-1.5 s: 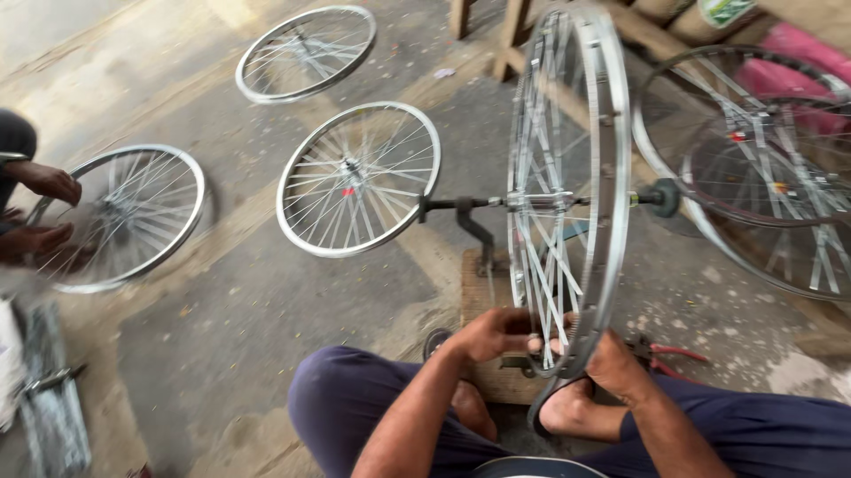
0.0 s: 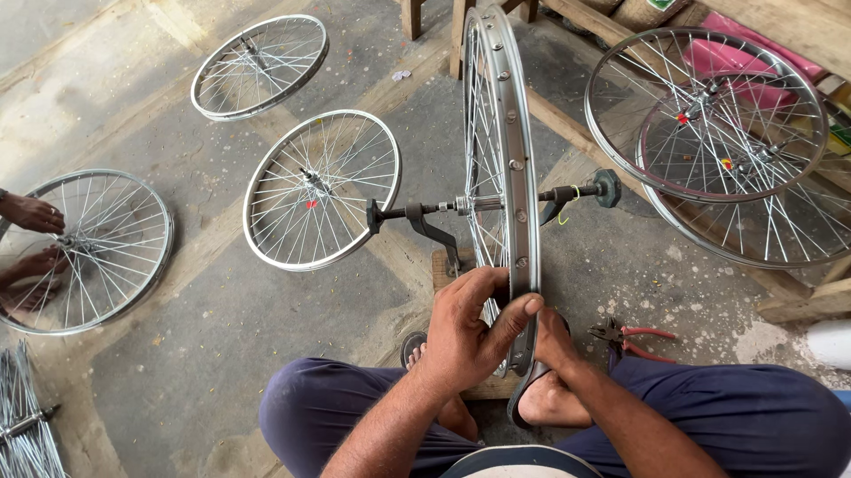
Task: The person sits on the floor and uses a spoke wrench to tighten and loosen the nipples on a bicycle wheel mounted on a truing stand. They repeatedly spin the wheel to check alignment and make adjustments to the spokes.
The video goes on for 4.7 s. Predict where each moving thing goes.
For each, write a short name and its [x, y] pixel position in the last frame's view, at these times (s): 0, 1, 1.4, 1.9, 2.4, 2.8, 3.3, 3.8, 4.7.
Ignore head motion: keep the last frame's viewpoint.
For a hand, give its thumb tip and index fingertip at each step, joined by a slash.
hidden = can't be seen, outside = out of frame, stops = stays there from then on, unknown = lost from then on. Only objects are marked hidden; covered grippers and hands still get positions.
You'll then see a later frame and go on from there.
silver spoked bicycle wheel: [503, 203] [503, 195] [518, 255] [471, 250] [449, 250] [442, 254] [449, 262] [451, 262] [449, 254]
round metal spoke wrench: hidden hidden hidden [551, 283] [523, 309] [514, 308] [510, 309] [513, 312] hidden
left hand: [541, 304]/[521, 287] [500, 372]/[500, 344] [510, 359]/[500, 334] [513, 359]/[506, 348] [515, 284]/[500, 267] [513, 283]/[500, 268] [502, 281]/[490, 265] [504, 281]/[491, 264] [497, 275]/[478, 251]
right hand: [510, 332]/[518, 317] [555, 305]/[552, 301] [554, 293]/[553, 285] [557, 280]/[553, 276] [527, 313]/[522, 298] [514, 322]/[514, 308] [509, 323]/[510, 309] [499, 318]/[498, 308] [516, 307]/[511, 303]

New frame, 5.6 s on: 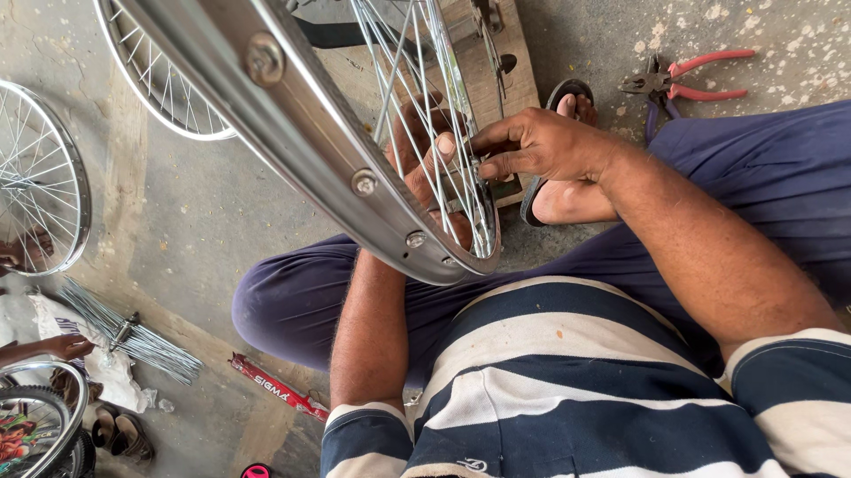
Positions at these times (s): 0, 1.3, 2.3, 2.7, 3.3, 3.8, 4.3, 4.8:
silver spoked bicycle wheel: [359, 113] [346, 106] [367, 114] [377, 115] [357, 107] [344, 102] [373, 73] outside
round metal spoke wrench: [476, 167] [477, 171] [485, 165] [491, 179] [489, 163] [490, 154] hidden hidden
left hand: [452, 141]/[426, 95] [424, 130]/[426, 104] [465, 164]/[462, 141] [493, 202]/[484, 173] [456, 164]/[453, 148] [460, 146]/[457, 140] [462, 172]/[444, 143] [478, 182]/[471, 148]
right hand: [485, 178]/[468, 154] [475, 199]/[456, 176] [488, 193]/[487, 166] [495, 172]/[496, 166] [481, 186]/[477, 145] [499, 177]/[484, 144] [484, 182]/[482, 148] [493, 168]/[490, 154]

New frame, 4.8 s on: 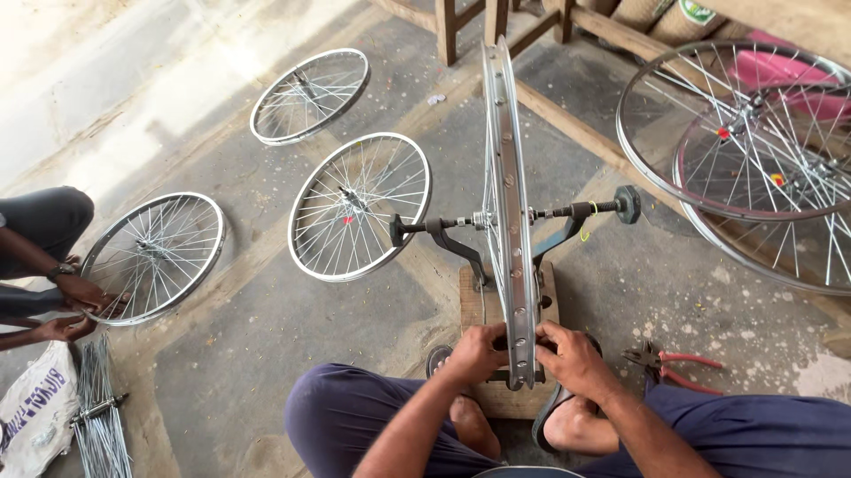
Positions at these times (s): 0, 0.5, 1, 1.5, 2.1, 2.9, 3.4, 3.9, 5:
silver spoked bicycle wheel: [508, 216] [508, 220] [481, 219] [538, 298] [553, 302] [549, 303] [555, 309] [529, 296] [527, 289]
left hand: [514, 358]/[514, 334] [509, 362]/[500, 333] [483, 342]/[476, 313] [492, 400]/[488, 365] [490, 391]/[485, 359] [490, 386]/[485, 364] [491, 397]/[486, 363] [501, 397]/[480, 359] [481, 295]/[479, 274]
right hand: [529, 347]/[529, 338] [530, 356]/[521, 345] [528, 335]/[529, 323] [579, 346]/[588, 328] [555, 332]/[554, 329] [532, 348]/[534, 355] [537, 339]/[538, 356] [536, 336]/[544, 355] [496, 338]/[495, 330]

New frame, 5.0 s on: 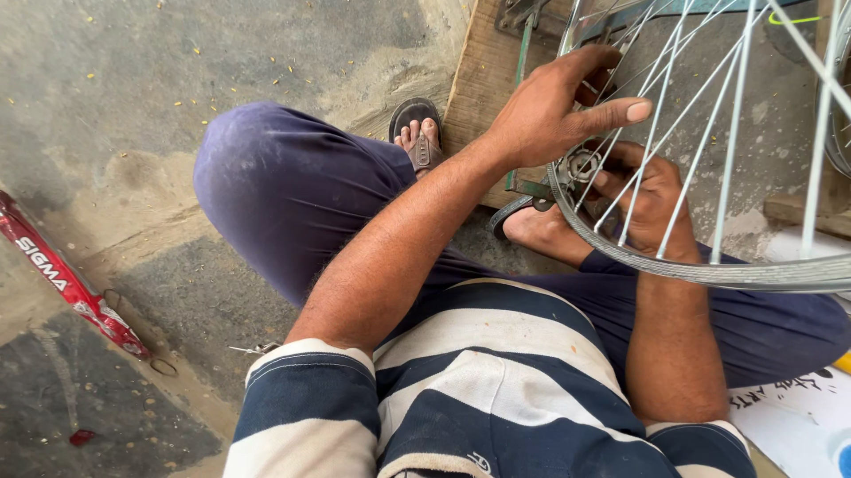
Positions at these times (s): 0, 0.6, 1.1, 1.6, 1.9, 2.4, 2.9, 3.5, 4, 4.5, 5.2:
silver spoked bicycle wheel: [711, 133] [693, 137] [695, 141] [691, 140] [693, 141] [693, 144] [686, 142] [691, 143] stops
round metal spoke wrench: [582, 166] [576, 181] [570, 173] [581, 175] [575, 170] [576, 172] [575, 182] [572, 167] [575, 161] [568, 167] [585, 169]
left hand: [640, 116]/[612, 54] [634, 121]/[608, 60] [627, 121]/[602, 62] [623, 120]/[598, 64] [624, 119]/[599, 63] [630, 122]/[606, 64] [626, 124]/[602, 68] [622, 120]/[600, 62] [585, 116]/[589, 95] [588, 121]/[592, 100] [580, 180]/[564, 154]
right hand: [593, 170]/[587, 152] [598, 177]/[580, 161] [575, 171]/[568, 156] [587, 185]/[593, 139] [576, 182]/[588, 135] [581, 188]/[586, 144] [603, 187]/[588, 155] [557, 166]/[567, 157] [593, 163]/[592, 143] [576, 174]/[572, 151] [606, 159]/[594, 157]

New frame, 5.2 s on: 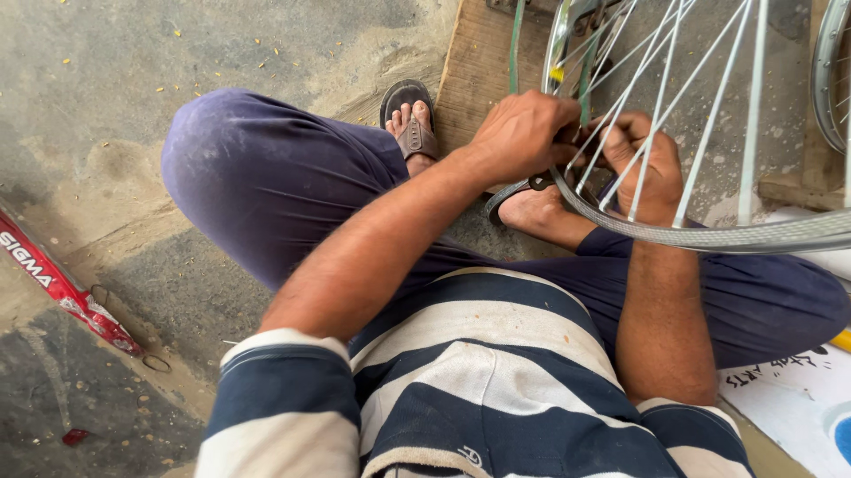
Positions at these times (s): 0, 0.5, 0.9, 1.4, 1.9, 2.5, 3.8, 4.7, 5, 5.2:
silver spoked bicycle wheel: [705, 113] [705, 112] [705, 110] [699, 112] [697, 112] [698, 112] [688, 111] [692, 113] stops
round metal spoke wrench: [585, 143] [565, 132] [567, 133] [569, 134] [565, 134] hidden [568, 146] stops
left hand: [580, 155]/[563, 128] [609, 80]/[595, 14] [596, 90]/[595, 24] [601, 99]/[597, 37] [601, 102]/[596, 38] [608, 105]/[601, 40] [616, 102]/[604, 35] [599, 93]/[602, 80] [599, 94]/[599, 81] [598, 117]/[594, 100]
right hand: [608, 131]/[594, 131] [571, 141]/[580, 109] [598, 122]/[600, 97] [562, 143]/[584, 122] [570, 135]/[573, 120] [557, 128]/[574, 108] [571, 150]/[590, 132] [584, 138]/[585, 112] [573, 143]/[580, 120] [579, 144]/[586, 123]

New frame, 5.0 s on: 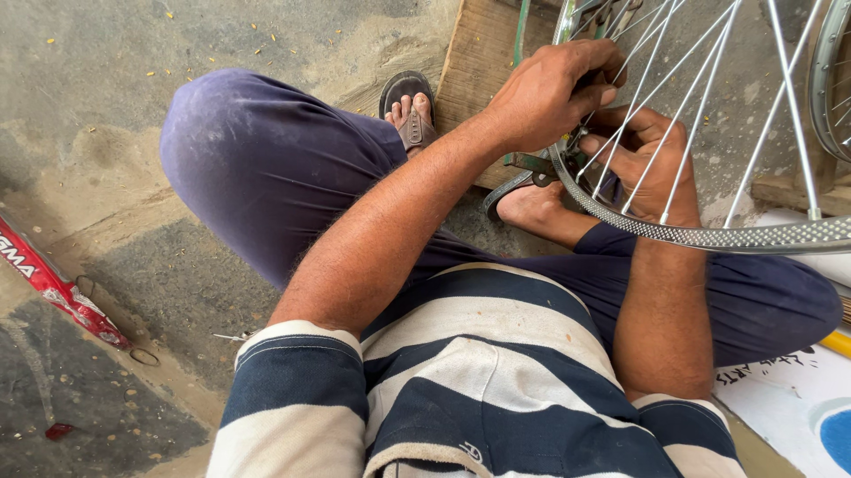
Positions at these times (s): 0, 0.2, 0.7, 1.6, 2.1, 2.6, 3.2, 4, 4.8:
silver spoked bicycle wheel: [707, 113] [708, 116] [710, 120] outside [739, 129] [737, 136] [776, 137] [780, 133] [732, 133]
round metal spoke wrench: [577, 137] [580, 141] [600, 134] [636, 122] [650, 133] [640, 133] [629, 133] [633, 127] [583, 127]
left hand: [611, 91]/[612, 78] [609, 114]/[605, 97] [584, 143]/[583, 99] [774, 276]/[784, 228] [571, 211]/[599, 176] [570, 212]/[595, 181] [607, 230]/[639, 203] [654, 80]/[630, 66] [608, 82]/[616, 62]
right hand: [583, 141]/[591, 117] [589, 141]/[596, 120] [604, 129]/[600, 116] [653, 121]/[650, 111] [671, 148]/[658, 133] [652, 135]/[645, 133] [630, 144]/[629, 133] [631, 135]/[629, 117] [581, 140]/[591, 105]

